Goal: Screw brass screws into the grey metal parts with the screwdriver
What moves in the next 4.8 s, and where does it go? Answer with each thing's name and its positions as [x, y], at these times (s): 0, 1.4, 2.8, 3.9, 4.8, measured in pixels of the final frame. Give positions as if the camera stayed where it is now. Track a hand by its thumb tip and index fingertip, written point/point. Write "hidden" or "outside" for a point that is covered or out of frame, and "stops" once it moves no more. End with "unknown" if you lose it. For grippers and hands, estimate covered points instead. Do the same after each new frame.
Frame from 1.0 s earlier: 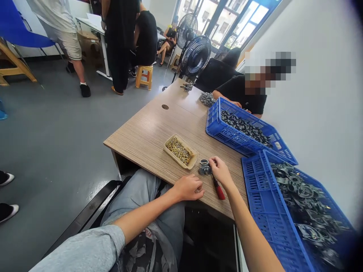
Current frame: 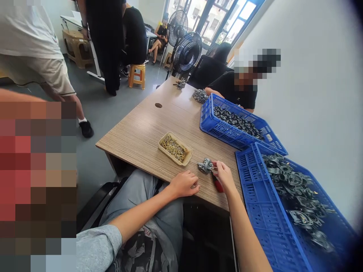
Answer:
red-handled screwdriver: [217, 181] [223, 178] stops
grey metal part: [206, 166] [206, 165] [206, 165] [208, 164] [214, 172]
left hand: [199, 187]/[194, 186] [176, 149]/[178, 150] [199, 152]/[198, 154] [202, 161]/[203, 163] [209, 169]/[221, 167]
right hand: [216, 161]/[210, 163] [223, 182]/[224, 180] stops

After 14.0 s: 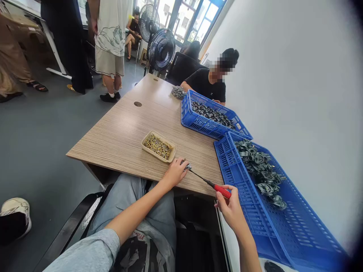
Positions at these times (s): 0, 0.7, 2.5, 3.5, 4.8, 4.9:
red-handled screwdriver: [210, 184] [210, 183] [209, 183] [209, 184] [215, 177] [215, 177]

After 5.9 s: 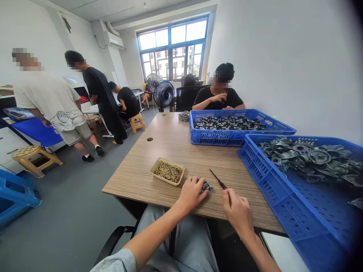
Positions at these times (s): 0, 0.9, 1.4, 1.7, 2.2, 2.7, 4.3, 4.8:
grey metal part: [204, 186] [204, 192] [291, 191] hidden hidden hidden hidden hidden
grey metal part: hidden hidden hidden hidden hidden hidden [247, 164] [193, 183]
left hand: [208, 190]/[206, 180] [192, 185]/[194, 188] [192, 186]/[195, 188] [194, 188]/[196, 189] [196, 193]/[198, 193] [198, 194]/[198, 193] [197, 202]/[196, 203] [198, 205]/[194, 206]
right hand: [224, 192]/[223, 194] [210, 182]/[213, 189] [303, 174]/[313, 191] unknown

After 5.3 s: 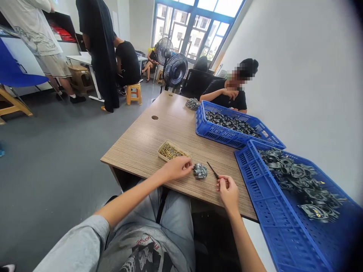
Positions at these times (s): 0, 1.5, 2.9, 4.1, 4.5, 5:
red-handled screwdriver: [217, 176] [218, 178] [216, 176] [216, 175] [217, 176] [241, 183]
grey metal part: [200, 172] [200, 172] [202, 171] [205, 171] [203, 173] [199, 179]
left hand: [192, 168]/[191, 169] [172, 160]/[174, 161] [200, 168]/[200, 168] [208, 171]/[208, 172] [208, 175]/[209, 174] [204, 183]/[205, 180]
right hand: [218, 177]/[218, 178] [223, 185]/[222, 185] [225, 184]/[222, 185] [227, 187]/[223, 184] [222, 183]/[223, 183] [247, 191]/[246, 187]

